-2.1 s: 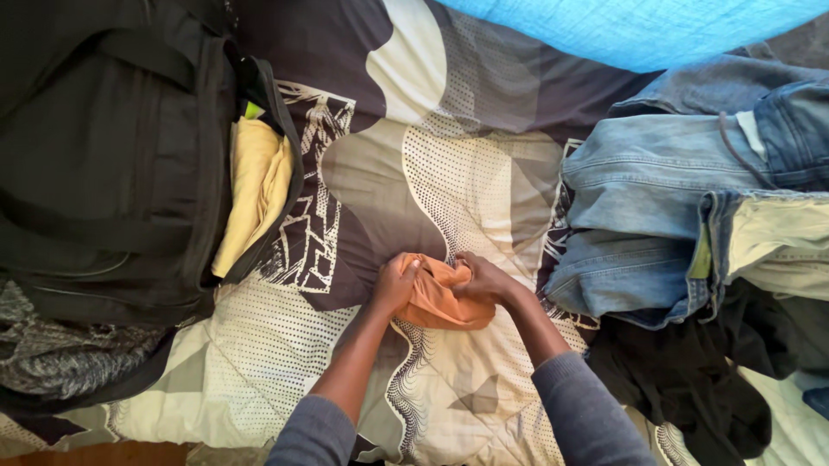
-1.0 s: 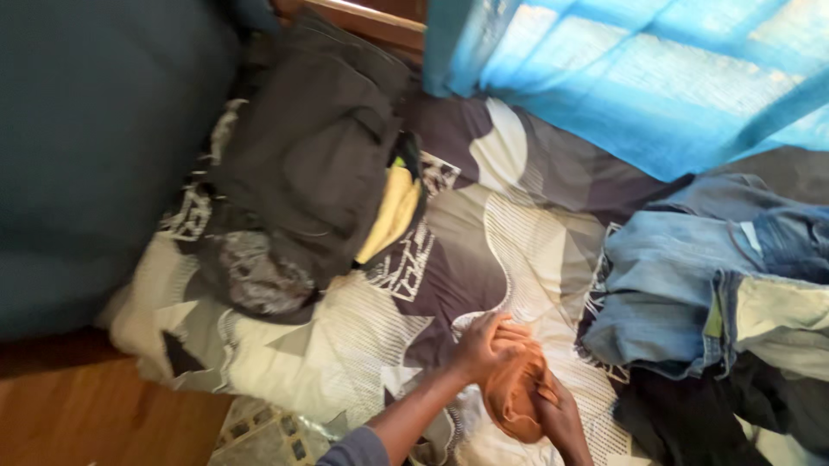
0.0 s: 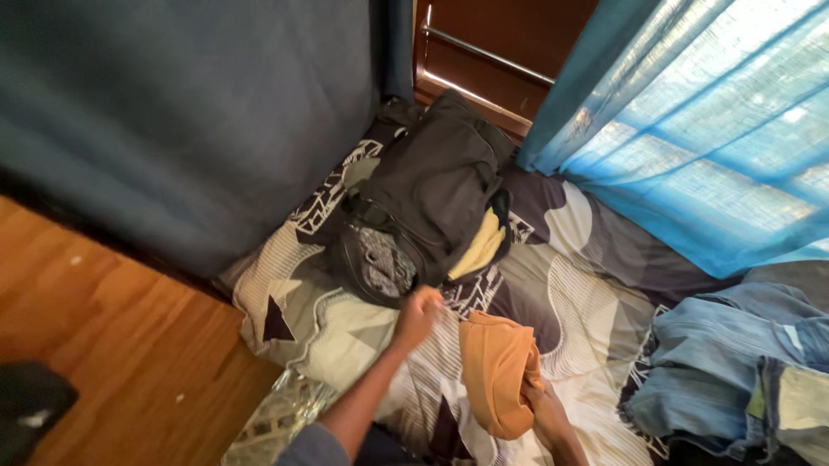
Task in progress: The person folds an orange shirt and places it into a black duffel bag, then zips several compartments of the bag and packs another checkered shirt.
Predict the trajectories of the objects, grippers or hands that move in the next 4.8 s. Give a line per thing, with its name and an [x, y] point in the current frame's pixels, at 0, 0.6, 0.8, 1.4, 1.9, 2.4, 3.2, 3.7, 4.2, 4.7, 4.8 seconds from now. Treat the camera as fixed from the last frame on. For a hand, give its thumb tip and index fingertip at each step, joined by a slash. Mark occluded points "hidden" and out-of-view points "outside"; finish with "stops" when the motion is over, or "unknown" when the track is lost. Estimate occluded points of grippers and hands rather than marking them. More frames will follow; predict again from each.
orange shirt: [497, 371] [429, 264] [408, 257] [376, 224] [389, 247] [397, 247] [420, 253] [432, 253] [400, 241] [392, 258] [390, 264]
black duffel bag: [430, 194] [432, 175] [436, 172] [436, 172] [442, 179] [438, 180] [444, 165] [446, 169] [446, 174] [449, 180] [447, 182]
left hand: [440, 302]/[440, 302] [369, 230]/[372, 224] [358, 224]/[356, 214] [356, 226]/[357, 220] [359, 229]/[358, 224] [363, 266]/[350, 271] [373, 237]/[373, 255] [373, 221]/[384, 234] [369, 228]/[381, 242] [358, 237]/[367, 254] [358, 236]/[367, 252]
right hand: [521, 387]/[509, 373] [457, 268]/[449, 263] [431, 249]/[424, 250] [386, 235]/[394, 201] [404, 260]/[394, 233] [403, 255]/[398, 238] [377, 255]/[384, 233] [391, 245]/[390, 233] [395, 263]/[417, 230] [396, 280]/[415, 251] [396, 283]/[415, 258]

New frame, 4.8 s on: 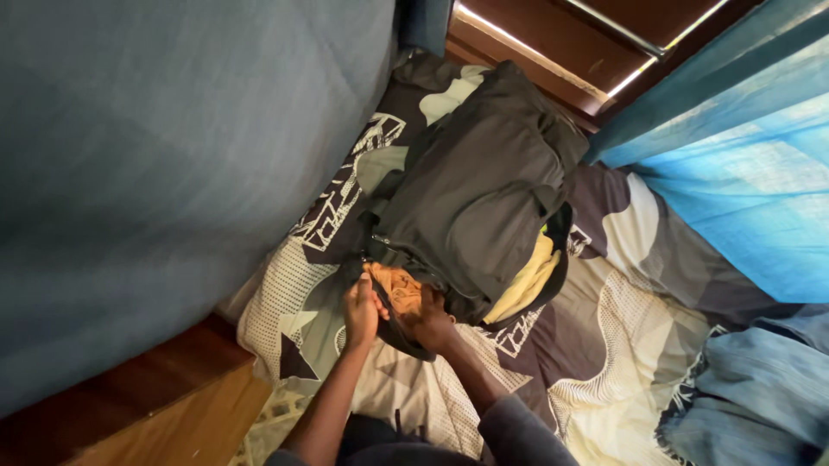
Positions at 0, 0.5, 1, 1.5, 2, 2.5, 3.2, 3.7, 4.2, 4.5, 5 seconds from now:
orange shirt: [400, 290] [401, 288] [406, 293] [408, 310] [413, 322] [411, 329] [377, 305] [385, 312] [437, 363] stops
black duffel bag: [477, 201] [470, 205] [479, 201] [468, 208] [463, 204] [476, 210] [476, 210] [470, 212] [474, 222] [479, 222] [472, 226]
left hand: [364, 271]/[376, 291] [419, 308]/[409, 339] [417, 295]/[410, 327] [415, 294]/[406, 327] [421, 300]/[414, 327] [397, 291]/[414, 334] [414, 292]/[417, 314] [408, 290]/[407, 330] [403, 293]/[405, 329] [399, 296]/[402, 329] [414, 314]/[421, 347]
right hand: [408, 316]/[429, 282] [417, 319]/[433, 284] [433, 300]/[430, 279] [421, 273]/[419, 263] [436, 303]/[433, 298] [416, 300]/[417, 286] [404, 310]/[406, 307] [426, 330]/[417, 310] [450, 371]/[455, 360] [421, 380]/[434, 366] [452, 372]/[456, 373]

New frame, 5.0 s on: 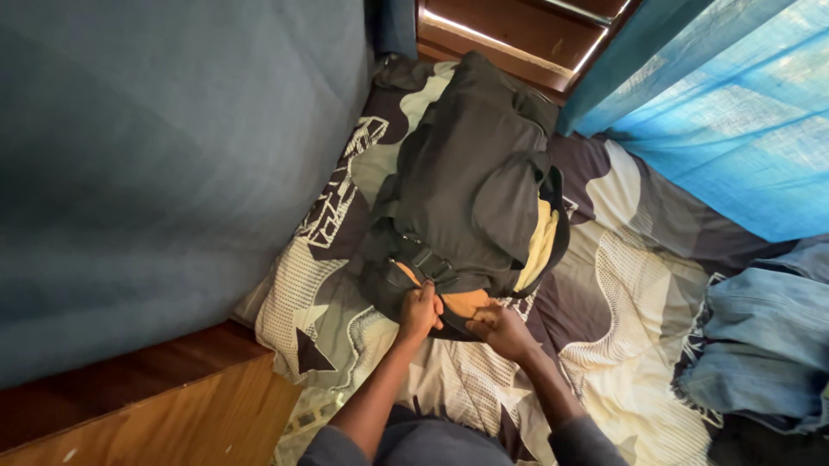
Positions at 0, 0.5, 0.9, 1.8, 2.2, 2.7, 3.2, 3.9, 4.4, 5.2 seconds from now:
black duffel bag: [469, 192] [466, 191] [453, 184] [454, 188] [452, 184] [456, 183] [470, 189] [466, 195] [469, 194] [473, 197]
left hand: [426, 283]/[437, 313] [432, 278]/[441, 310] [428, 274]/[439, 306] [431, 278]/[440, 311] [438, 283]/[443, 315] [419, 278]/[430, 297] [420, 284]/[420, 260] [408, 286]/[404, 272] [411, 288]/[406, 275] [422, 333]/[459, 277]
right hand: [469, 327]/[472, 328] [401, 251]/[401, 252] [381, 262]/[385, 255] [401, 257]/[396, 257] [425, 270]/[424, 269] [430, 273]/[428, 268] [428, 277]/[428, 273] [427, 291]/[439, 296] [442, 308]/[447, 315] [442, 362]/[465, 311]

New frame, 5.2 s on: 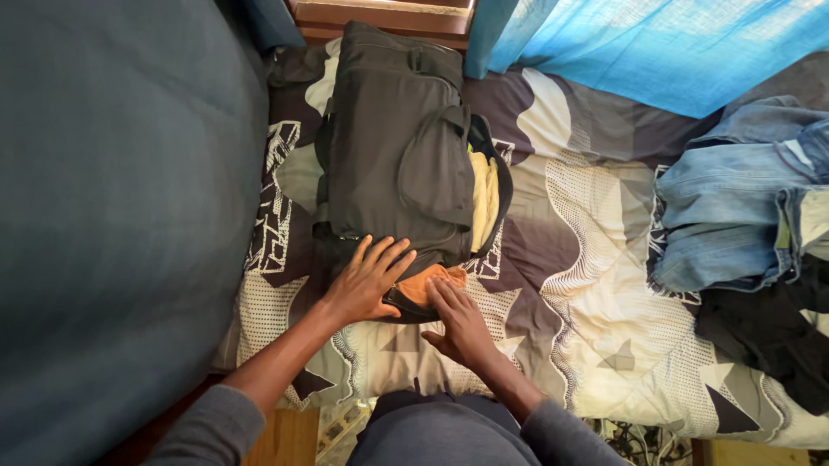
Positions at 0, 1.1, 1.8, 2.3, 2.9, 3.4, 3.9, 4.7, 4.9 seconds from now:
orange shirt: [427, 282] [411, 285] [444, 276] stops
left hand: [396, 316]/[411, 251] [402, 301]/[410, 261] [395, 292]/[406, 261] [397, 296]/[408, 260] [393, 295]/[408, 262] [397, 302]/[406, 264] [398, 302]/[403, 269] stops
right hand: [425, 336]/[430, 280] [413, 315]/[425, 271] [386, 303]/[400, 301] [386, 292]/[401, 298] [388, 291]/[398, 291] [417, 292]/[420, 300] [433, 293]/[432, 293] [446, 295]/[448, 298] [451, 289]/[454, 294]

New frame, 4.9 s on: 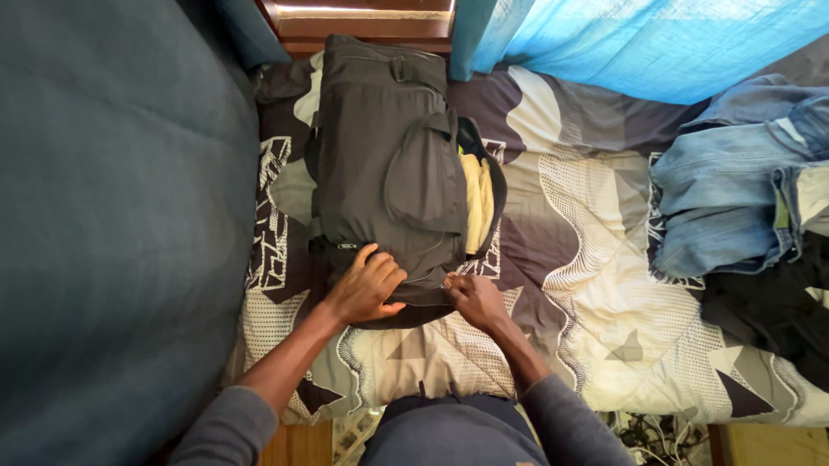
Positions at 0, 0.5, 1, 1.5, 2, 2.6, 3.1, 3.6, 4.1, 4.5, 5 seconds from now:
left hand: [401, 308]/[403, 276] [411, 315]/[414, 275] [451, 286]/[449, 278] [446, 275]/[440, 273] [444, 288]/[436, 288] [440, 308]/[442, 276] [437, 299]/[440, 282] [438, 306]/[436, 289] [460, 305]/[458, 288] [458, 296]/[452, 289] [450, 301]/[453, 297]
right hand: [451, 289]/[455, 293] [448, 300]/[459, 309] [476, 311]/[468, 281] [455, 322]/[444, 288] [426, 308]/[428, 301] [455, 298]/[460, 296] [433, 297]/[443, 302] [448, 296]/[456, 304] [465, 294]/[464, 300] [466, 296]/[462, 302] [453, 293]/[454, 297]

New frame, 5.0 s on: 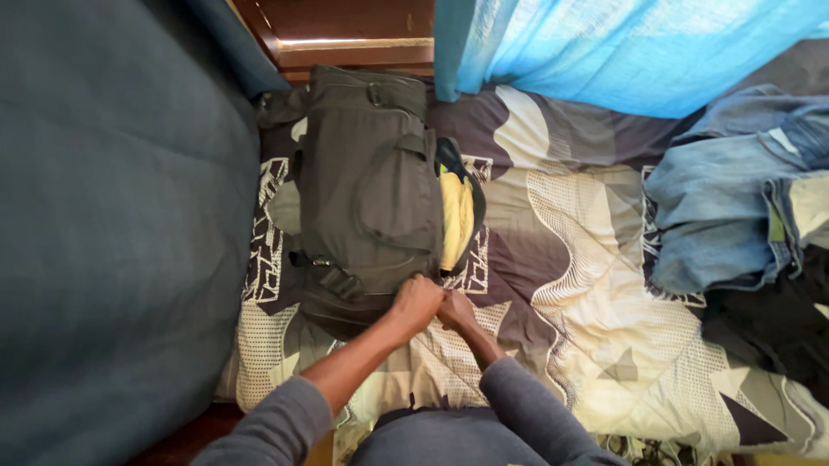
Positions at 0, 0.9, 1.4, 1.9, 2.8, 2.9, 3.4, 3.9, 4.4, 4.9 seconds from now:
black duffel bag: [369, 199] [364, 193] [363, 192] [401, 210] [425, 250] [425, 250] [428, 245] [423, 231] stops
left hand: [423, 309]/[427, 304] [419, 327]/[408, 319] [400, 320]/[408, 318] [321, 314]/[327, 299] [350, 348]/[356, 350] [391, 370]/[395, 368] [435, 346]/[446, 368] [424, 307]/[439, 329] [426, 299]/[446, 316] [428, 301]/[447, 318]
right hand: [431, 301]/[433, 305] [446, 154]/[460, 140] [456, 164]/[460, 159] [507, 271]/[514, 276] [499, 339]/[503, 340] [514, 330]/[508, 327] [515, 328]/[505, 308] [511, 304]/[502, 297] [516, 306]/[505, 297] [516, 300]/[519, 302]

